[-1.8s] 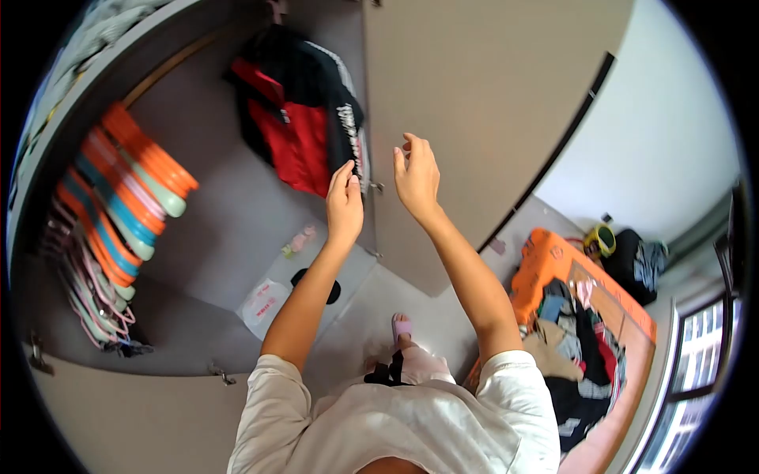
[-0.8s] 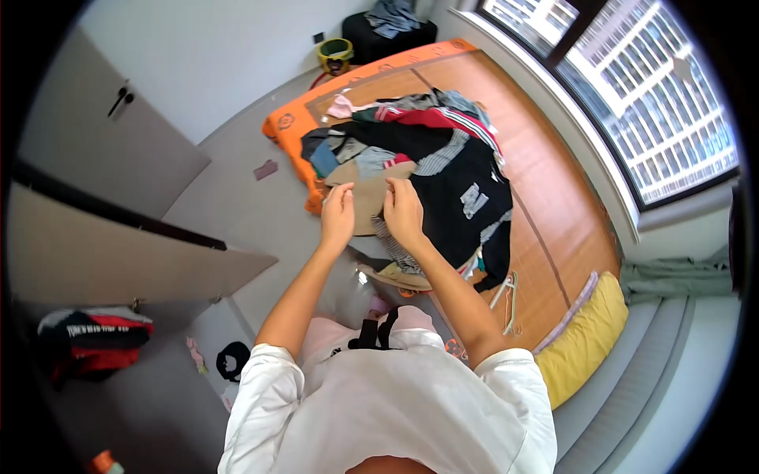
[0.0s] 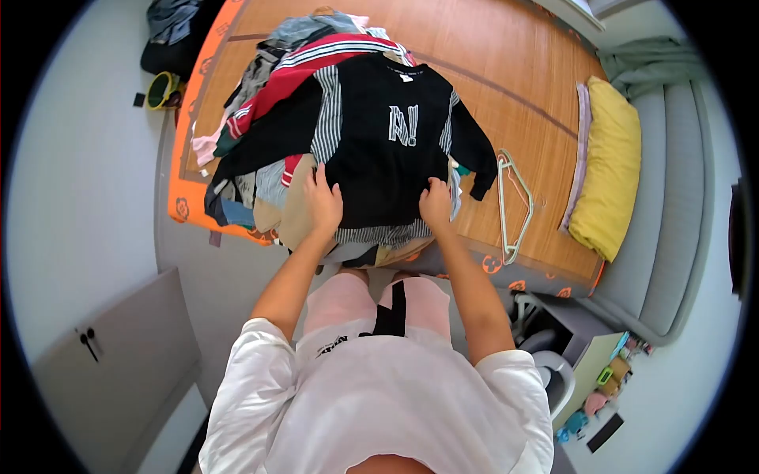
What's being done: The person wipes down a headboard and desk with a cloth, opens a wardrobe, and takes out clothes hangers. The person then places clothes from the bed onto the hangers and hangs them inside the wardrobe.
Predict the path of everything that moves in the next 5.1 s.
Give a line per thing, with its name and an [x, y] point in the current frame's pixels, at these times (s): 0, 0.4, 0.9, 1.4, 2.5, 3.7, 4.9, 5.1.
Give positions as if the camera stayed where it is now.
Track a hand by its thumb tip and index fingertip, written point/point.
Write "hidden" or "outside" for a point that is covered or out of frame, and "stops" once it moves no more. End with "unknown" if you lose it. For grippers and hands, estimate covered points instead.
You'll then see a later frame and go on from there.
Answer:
black sweater with striped panels: [382, 142] [376, 136] [368, 182] [389, 176] [412, 168] [399, 189] [374, 222] [377, 227]
pale green hanger: [516, 207] [516, 207] [516, 207] [516, 207] [530, 172] [433, 157] [415, 179] [412, 185]
left hand: [336, 185]/[323, 163] [326, 162]/[325, 145] [295, 202]/[297, 189] [426, 202]/[435, 186] [466, 177]/[473, 162] [371, 157]/[376, 134] [345, 190]/[332, 175] [346, 193]/[343, 186]
right hand: [425, 189]/[432, 177] [423, 169]/[429, 147] [397, 219]/[401, 219] [476, 207]/[476, 205] [530, 172]/[529, 172] [426, 140]/[425, 150] [392, 150]/[397, 154] [385, 158]/[391, 160]

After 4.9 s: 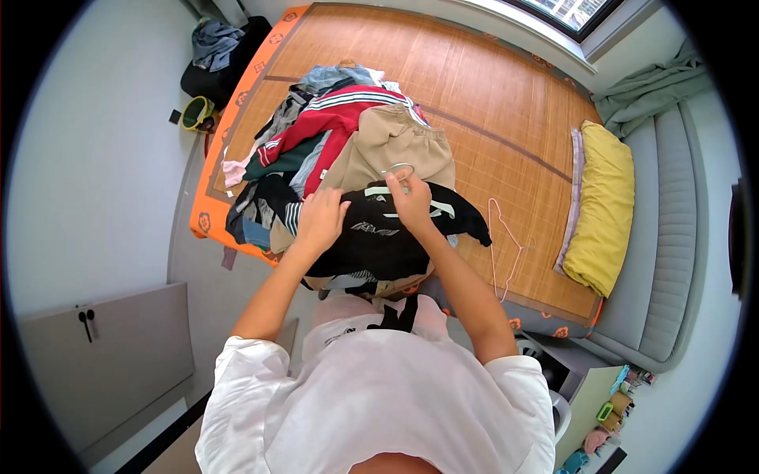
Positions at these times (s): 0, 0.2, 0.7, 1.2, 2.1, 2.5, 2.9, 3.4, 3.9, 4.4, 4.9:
black sweater with striped panels: [372, 235] [374, 239] [382, 245] [382, 230] [379, 247] [380, 245] [376, 247] [372, 255] [337, 250] [293, 268] [303, 396]
pale green hanger: [406, 199] [403, 203] [392, 197] [373, 185] [360, 206] [362, 198] [360, 201] [367, 195] [334, 187] [263, 219] [248, 370]
left hand: [350, 205]/[342, 191] [351, 207]/[349, 200] [374, 198]/[368, 192] [350, 175]/[347, 175] [319, 194]/[316, 192] [315, 188]/[318, 192] [314, 185]/[313, 186] [357, 190]/[352, 188] [345, 186]/[337, 183] [235, 220]/[235, 227] [244, 352]/[235, 351]
right hand: [389, 176]/[393, 180] [383, 181]/[388, 185] [378, 184]/[379, 184] [361, 236]/[366, 221] [436, 227]/[445, 227] [441, 222]/[449, 219] [444, 228]/[451, 224] [380, 222]/[385, 217] [345, 209]/[349, 190] [295, 212]/[298, 203] [259, 336]/[252, 330]

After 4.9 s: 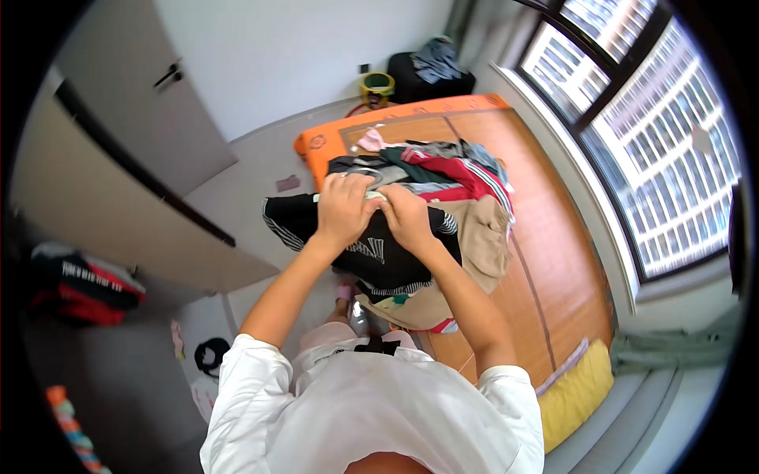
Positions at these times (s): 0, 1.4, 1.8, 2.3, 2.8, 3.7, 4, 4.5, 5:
black sweater with striped panels: [372, 251] [139, 317] [66, 315] [60, 305] [61, 303] [76, 304] [76, 304] [76, 304] hidden
pale green hanger: [374, 196] [57, 327] hidden hidden hidden hidden hidden hidden hidden
khaki trousers: [477, 243] [477, 243] [477, 243] [477, 243] [477, 243] [477, 243] [477, 243] [477, 243] [451, 249]
left hand: [375, 190]/[368, 184] [75, 325]/[60, 327] [43, 311]/[37, 306] [40, 293]/[33, 294] [50, 297]/[45, 294] [184, 240]/[192, 234] [297, 203]/[307, 202] [416, 222]/[416, 219] [441, 209]/[449, 205]
right hand: [379, 200]/[381, 192] [91, 315]/[79, 307] [34, 300]/[29, 293] [30, 285]/[27, 278] [42, 284]/[35, 271] [217, 220]/[212, 211] [346, 212]/[344, 202] [450, 253]/[452, 245] [460, 260]/[465, 257]

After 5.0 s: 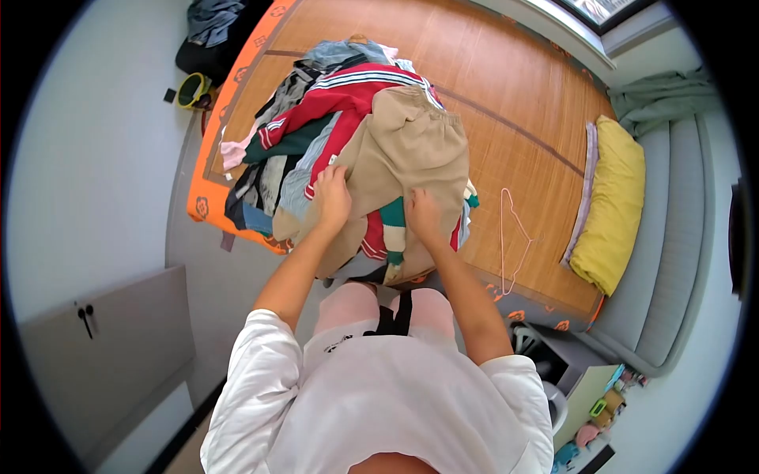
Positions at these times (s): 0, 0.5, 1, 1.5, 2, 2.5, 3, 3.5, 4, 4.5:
khaki trousers: [394, 164] [393, 160] [387, 162] [397, 163] [394, 221] [421, 205] [421, 205] [418, 220] [405, 221] [393, 237]
thin pink hanger: [514, 241] [514, 241] [514, 241] [514, 241] [514, 241] [520, 232] [508, 225] [522, 214] [491, 202] [441, 201]
left hand: [343, 179]/[345, 166] [336, 159]/[344, 149] [322, 176]/[320, 165] [368, 182]/[373, 175] [390, 219]/[384, 217] [491, 236]/[492, 234] [476, 230]/[476, 227] [411, 194]/[411, 189] [426, 206]/[426, 199] [418, 207]/[408, 195]
right hand: [413, 199]/[414, 189] [410, 173]/[413, 172] [394, 198]/[399, 183] [427, 178]/[429, 176] [432, 229]/[433, 221] [527, 245]/[529, 244] [519, 233]/[521, 234] [520, 205]/[517, 208] [488, 190]/[487, 196] [429, 193]/[423, 203]

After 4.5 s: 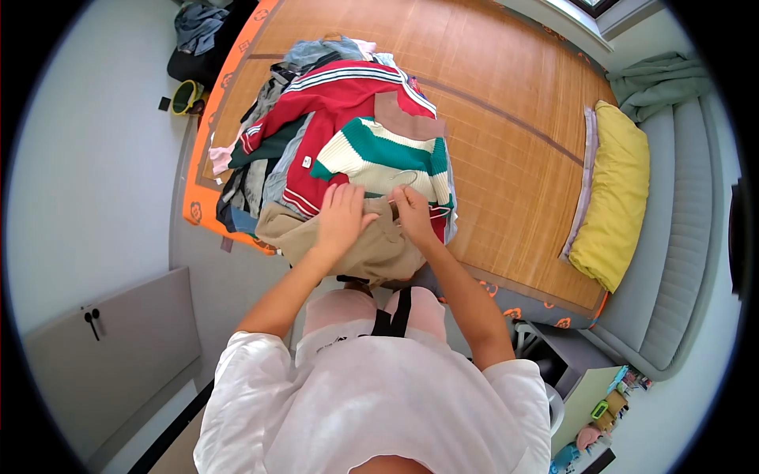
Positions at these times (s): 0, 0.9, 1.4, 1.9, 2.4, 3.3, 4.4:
khaki trousers: [353, 239] [301, 240] [292, 246] [294, 333] [282, 426] outside outside
thin pink hanger: [406, 199] [317, 181] [259, 210] [254, 325] [241, 434] outside outside
left hand: [376, 207]/[364, 195] [305, 190]/[296, 188] [235, 220]/[236, 229] [250, 313]/[247, 324] [238, 435]/[246, 432] outside outside
right hand: [395, 190]/[390, 201] [309, 211]/[316, 197] [339, 209]/[339, 199] [282, 323]/[257, 321] [247, 425]/[246, 417] outside outside

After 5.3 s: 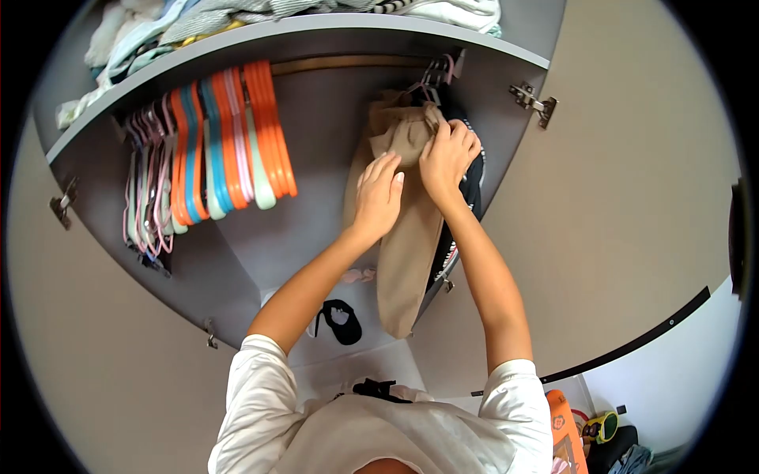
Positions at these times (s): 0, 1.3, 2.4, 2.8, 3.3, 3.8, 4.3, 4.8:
bunch of mostly orange hangers: [268, 133] [268, 119] [278, 121] [288, 115] [303, 120] [352, 226] [422, 409] outside
left hand: [400, 177]/[399, 158] [287, 171]/[260, 150] [259, 161]/[260, 152] [274, 160]/[276, 150] [290, 169]/[290, 156] [341, 287]/[340, 278] [418, 412]/[413, 408] outside
right hand: [436, 139]/[442, 121] [261, 151]/[260, 150] [265, 141]/[266, 144] [275, 140]/[271, 135] [292, 146]/[288, 142] [338, 267]/[336, 253] [405, 442]/[415, 423] outside

